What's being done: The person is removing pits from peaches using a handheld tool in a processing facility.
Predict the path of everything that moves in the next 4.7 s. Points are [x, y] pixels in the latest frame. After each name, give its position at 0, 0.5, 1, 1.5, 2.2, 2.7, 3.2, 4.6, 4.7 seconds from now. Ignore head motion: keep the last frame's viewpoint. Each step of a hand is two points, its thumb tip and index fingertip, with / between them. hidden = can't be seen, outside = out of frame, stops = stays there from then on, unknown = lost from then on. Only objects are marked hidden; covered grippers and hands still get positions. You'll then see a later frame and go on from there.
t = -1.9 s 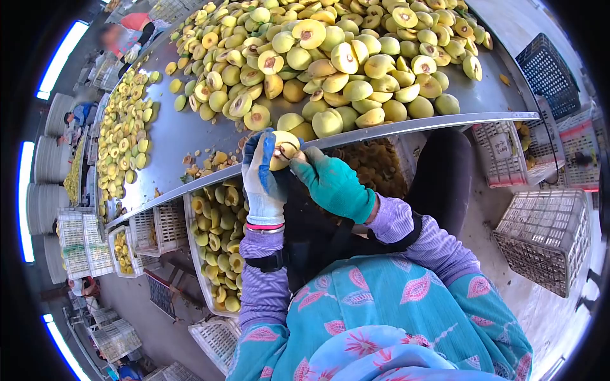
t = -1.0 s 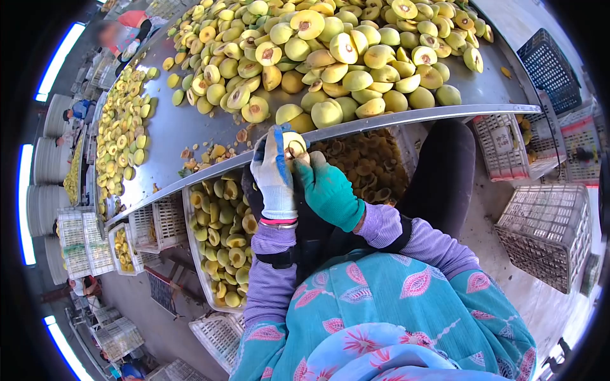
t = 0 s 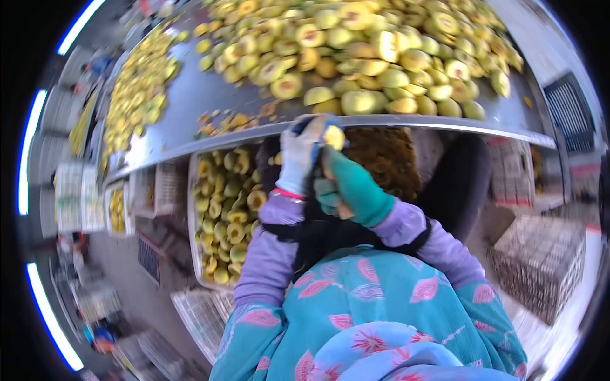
wooden-handled pitting tool: [335, 181] [354, 183] [328, 200] [322, 180] [331, 109] [312, 121] [315, 125] [337, 160] [348, 155]
yellow-green peach half: [332, 138] [237, 215] hidden hidden hidden hidden hidden hidden hidden
yellow-green peach half: [318, 95] [318, 95] [318, 95] [318, 95] [291, 78] [296, 116] [306, 111] hidden hidden
left hand: [322, 116]/[331, 118] [239, 208]/[232, 194] [230, 246]/[214, 245] [262, 248]/[238, 242] [301, 78]/[292, 67] [303, 116]/[291, 96] [304, 105]/[298, 92] [212, 245]/[203, 244] [199, 237]/[193, 242]
right hand: [328, 150]/[321, 175] [353, 155]/[343, 178] [320, 171]/[311, 195] [320, 152]/[312, 176] [331, 108]/[332, 119] [307, 122]/[311, 126] [310, 128]/[311, 132] [337, 133]/[328, 157] [350, 126]/[339, 150]

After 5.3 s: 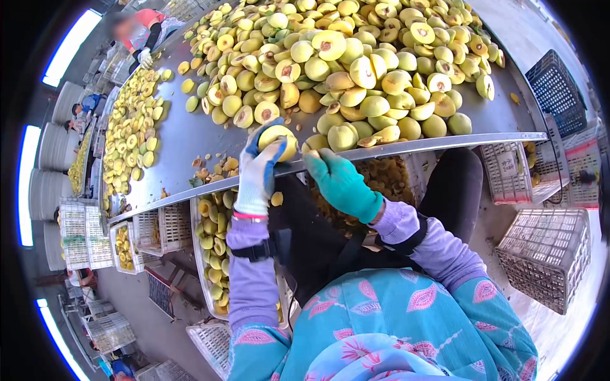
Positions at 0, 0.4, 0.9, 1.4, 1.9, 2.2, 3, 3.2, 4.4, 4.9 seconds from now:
wooden-handled pitting tool: [313, 156] [305, 169] [305, 180] [317, 217] [323, 215] [306, 209] [271, 159] [276, 166] [316, 219] [332, 203]
yellow-green peach half: [277, 143] [292, 163] [300, 166] [306, 163] hidden hidden hidden hidden hidden hidden
yellow-green peach half: [267, 112] [267, 112] [267, 112] [267, 112] [267, 112] [267, 112] [260, 156] [266, 161] [269, 206] hidden
left hand: [281, 140]/[281, 127] [300, 159]/[285, 142] [280, 152]/[288, 150] [280, 164]/[289, 157] [228, 287]/[214, 286] [235, 282]/[221, 280] [257, 144]/[255, 136] [262, 150]/[258, 143] [251, 202]/[252, 191] [193, 204]/[191, 202]
right hand: [310, 160]/[314, 160] [301, 172]/[312, 176] [301, 184]/[312, 187] [311, 187]/[308, 215] [319, 187]/[304, 210] [303, 184]/[299, 206] [266, 163]/[279, 161] [273, 170]/[284, 168] [315, 189]/[308, 218] [325, 174]/[320, 198]

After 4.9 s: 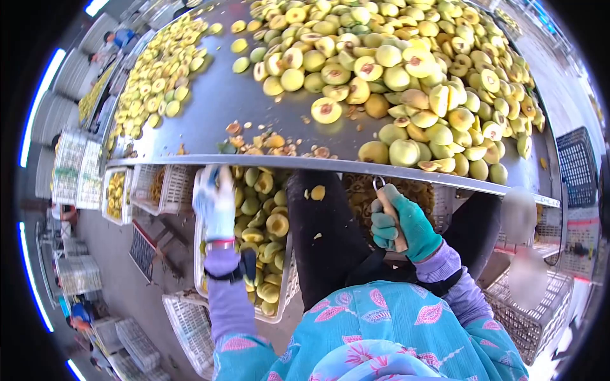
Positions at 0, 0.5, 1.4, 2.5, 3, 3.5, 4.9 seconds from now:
wooden-handled pitting tool: [391, 215] [362, 152] [377, 224] [406, 212] [363, 168] [357, 181] [386, 227]
yellow-green peach half: [326, 110] [345, 140] [362, 177] hidden hidden hidden hidden
yellow-green peach half: [335, 91] [335, 91] [335, 91] [343, 105] [344, 154] [351, 165] [372, 178]
left hand: [227, 172]/[223, 170] [345, 129]/[342, 119] [344, 157]/[356, 148] [353, 114]/[346, 96] [355, 161]/[342, 130] [341, 148]/[346, 146] [349, 161]/[364, 159]
right hand: [391, 186]/[380, 207] [364, 154]/[370, 162] [374, 192]/[361, 220] [407, 178]/[392, 200] [362, 172]/[371, 176] [353, 183]/[358, 187] [388, 202]/[381, 232]

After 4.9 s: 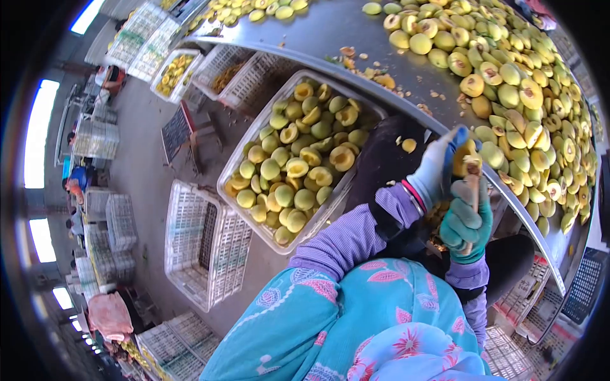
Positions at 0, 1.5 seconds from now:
wooden-handled pitting tool: [472, 200] [403, 68]
left hand: [461, 129]/[471, 137] [259, 117]/[252, 123]
right hand: [483, 179]/[474, 199] [351, 107]/[349, 103]

